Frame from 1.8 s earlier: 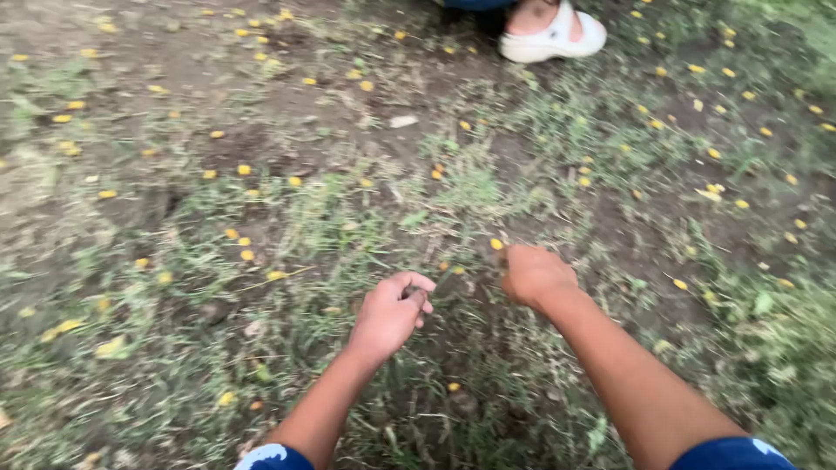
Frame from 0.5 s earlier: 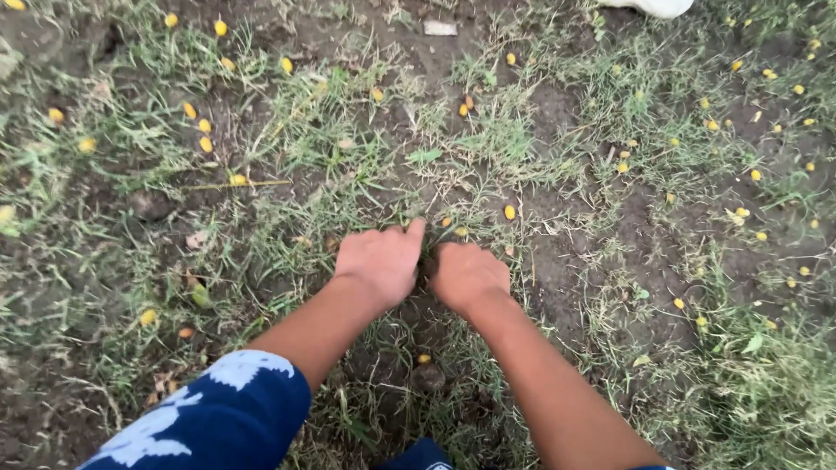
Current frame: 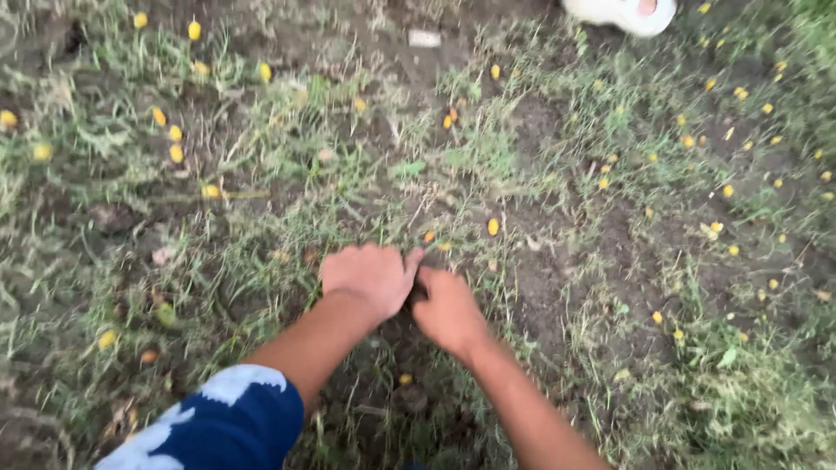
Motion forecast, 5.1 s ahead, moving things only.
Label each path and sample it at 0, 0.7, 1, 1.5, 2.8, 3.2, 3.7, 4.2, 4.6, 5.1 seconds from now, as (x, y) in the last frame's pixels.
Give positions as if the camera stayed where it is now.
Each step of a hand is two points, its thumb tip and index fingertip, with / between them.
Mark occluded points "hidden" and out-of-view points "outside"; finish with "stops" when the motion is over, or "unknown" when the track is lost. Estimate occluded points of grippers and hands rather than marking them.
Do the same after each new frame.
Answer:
left hand: (419, 251)/(391, 276) (404, 264)/(381, 288) (407, 264)/(380, 290) (412, 264)/(381, 300) (416, 274)/(391, 279) (418, 299)/(423, 247) (427, 259)/(427, 262) (427, 239)/(428, 249) (435, 245)/(426, 255) (436, 245)/(424, 258)
right hand: (422, 300)/(416, 296) (478, 247)/(471, 234) (487, 247)/(494, 229) (488, 235)/(497, 248) (431, 274)/(419, 275) (446, 249)/(435, 239) (444, 264)/(433, 259) (491, 271)/(511, 238) (481, 251)/(495, 224) (489, 241)/(493, 227)

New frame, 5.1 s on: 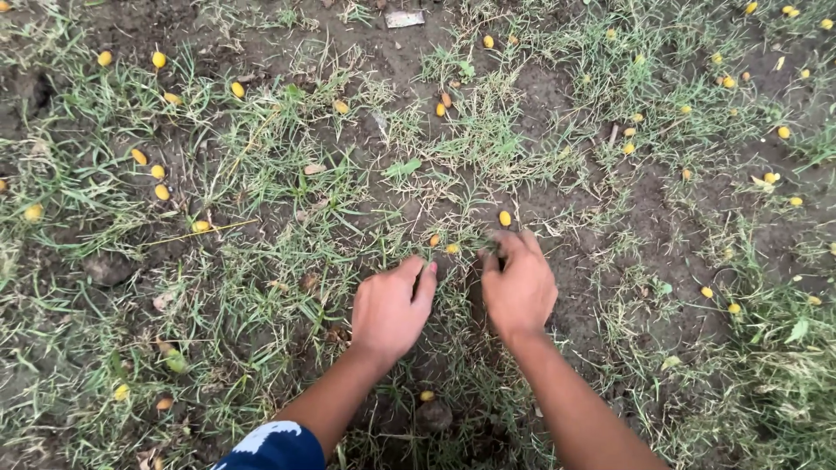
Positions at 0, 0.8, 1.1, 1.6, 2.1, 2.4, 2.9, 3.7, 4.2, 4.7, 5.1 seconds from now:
small tuft of grass with muddy roots: hidden hidden hidden hidden (487, 296) (467, 304) (423, 313) (541, 319) hidden hidden hidden
left hand: (430, 268)/(420, 280) (435, 310)/(402, 266) (400, 295)/(398, 283) (399, 306)/(392, 296) (432, 272)/(431, 298) (418, 273)/(416, 295) (404, 268)/(400, 277) (505, 290)/(480, 257) (441, 278)/(437, 264) (426, 267)/(432, 264) (401, 264)/(408, 258)
right hand: (491, 254)/(495, 236) (497, 273)/(503, 244) (490, 256)/(488, 255) (508, 282)/(508, 276) (483, 282)/(472, 284) (463, 292)/(451, 290) (431, 306)/(408, 292) (547, 309)/(531, 289) (706, 325)/(752, 307) (572, 277)/(564, 265) (526, 282)/(514, 279)

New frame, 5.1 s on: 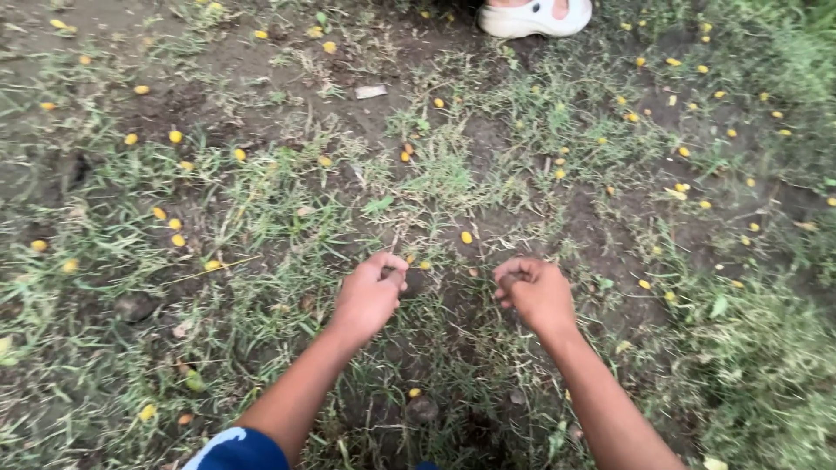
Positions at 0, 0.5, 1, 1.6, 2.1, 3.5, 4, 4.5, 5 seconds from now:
small bunch of green grass blades: hidden hidden hidden (446, 241) (446, 267) (437, 303) (337, 286) (364, 263) (377, 274)
left hand: (399, 273)/(404, 269) (406, 261)/(403, 250) (442, 254)/(424, 230) (442, 242)/(446, 239) (431, 260)/(441, 261) (434, 313)/(442, 319) (342, 295)/(361, 288) (362, 295)/(366, 260) (367, 282)/(379, 273)
right hand: (504, 277)/(494, 276) (469, 275)/(463, 265) (458, 273)/(454, 233) (457, 272)/(456, 246) (453, 284)/(442, 267) (431, 323)/(423, 315) (411, 328)/(423, 342) (404, 299)/(396, 269) (410, 301)/(393, 284)

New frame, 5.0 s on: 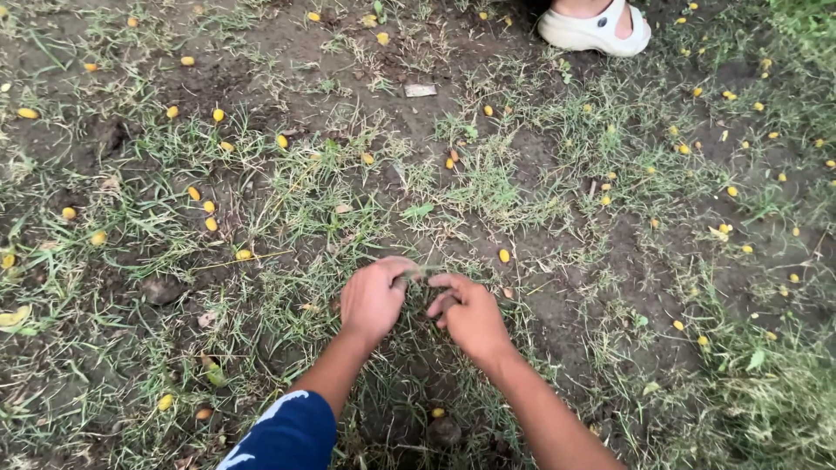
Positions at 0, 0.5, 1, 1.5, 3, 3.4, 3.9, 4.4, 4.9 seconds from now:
small bunch of green grass blades: (415, 273) (404, 271) (425, 302) (437, 280) (746, 311) (739, 368) (819, 458) hidden hidden
left hand: (404, 280)/(417, 272) (411, 265)/(415, 271) (408, 303)/(407, 307) (420, 301)/(422, 291) (731, 312)/(725, 335) (721, 369)/(706, 382) (682, 372)/(691, 357) (673, 386)/(685, 377) (652, 381)/(659, 369)
right hand: (445, 304)/(428, 284) (440, 309)/(424, 292) (445, 313)/(427, 298) (442, 300)/(439, 274) (765, 332)/(739, 299) (740, 369)/(726, 376) (825, 449)/(811, 439) (827, 456)/(829, 438) (800, 434)/(798, 420)

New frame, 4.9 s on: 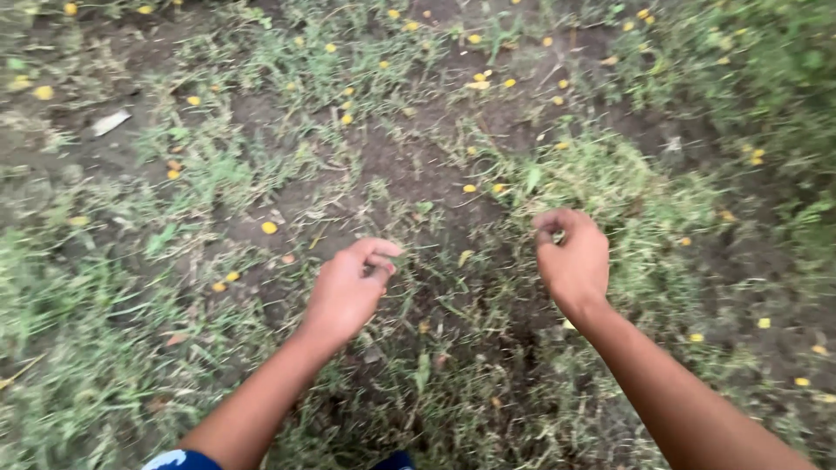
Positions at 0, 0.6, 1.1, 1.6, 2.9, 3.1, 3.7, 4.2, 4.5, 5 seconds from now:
left hand: (382, 269)/(393, 252) (346, 297)/(348, 284) (330, 300)/(329, 303) (306, 307)/(314, 306) (291, 322)/(306, 327) (294, 316)/(309, 318) (298, 312)/(307, 307) (289, 313)/(299, 313) stops
right hand: (546, 232)/(542, 221) (438, 277)/(434, 243) (447, 257)/(458, 266) (417, 280)/(431, 289) (408, 282)/(428, 301) (426, 282)/(438, 304) (372, 274)/(375, 287) (333, 293)/(367, 305) (347, 295)/(371, 307) (353, 301)/(367, 316)

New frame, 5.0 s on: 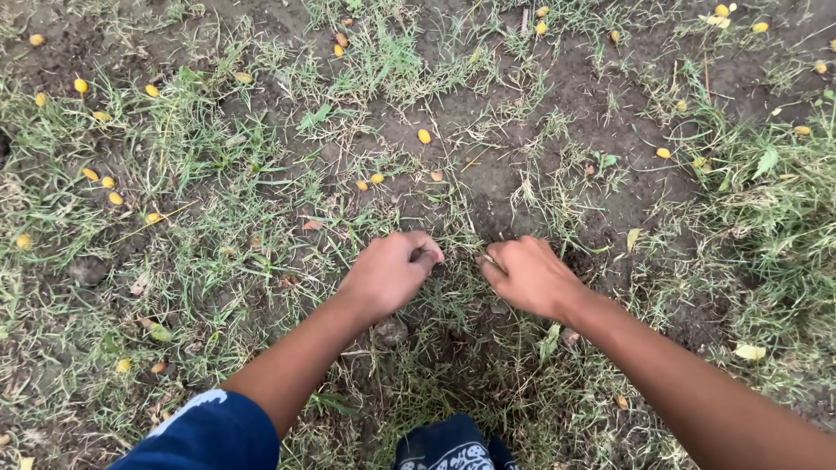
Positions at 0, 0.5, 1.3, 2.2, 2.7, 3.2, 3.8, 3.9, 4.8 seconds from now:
left hand: (431, 257)/(439, 260) (445, 260)/(452, 259) (464, 241)/(467, 245) (525, 229)/(526, 234) (509, 242)/(511, 249) (497, 301)/(499, 303) (468, 302)/(475, 308) (461, 296)/(464, 305) (453, 338)/(451, 313)
right hand: (492, 262)/(502, 283) (518, 280)/(519, 304) (643, 241)/(656, 275) (732, 274)/(727, 240) (625, 330)/(668, 344) (623, 305)/(642, 334) (629, 306)/(644, 334) (626, 308)/(647, 337) (494, 320)/(483, 291)

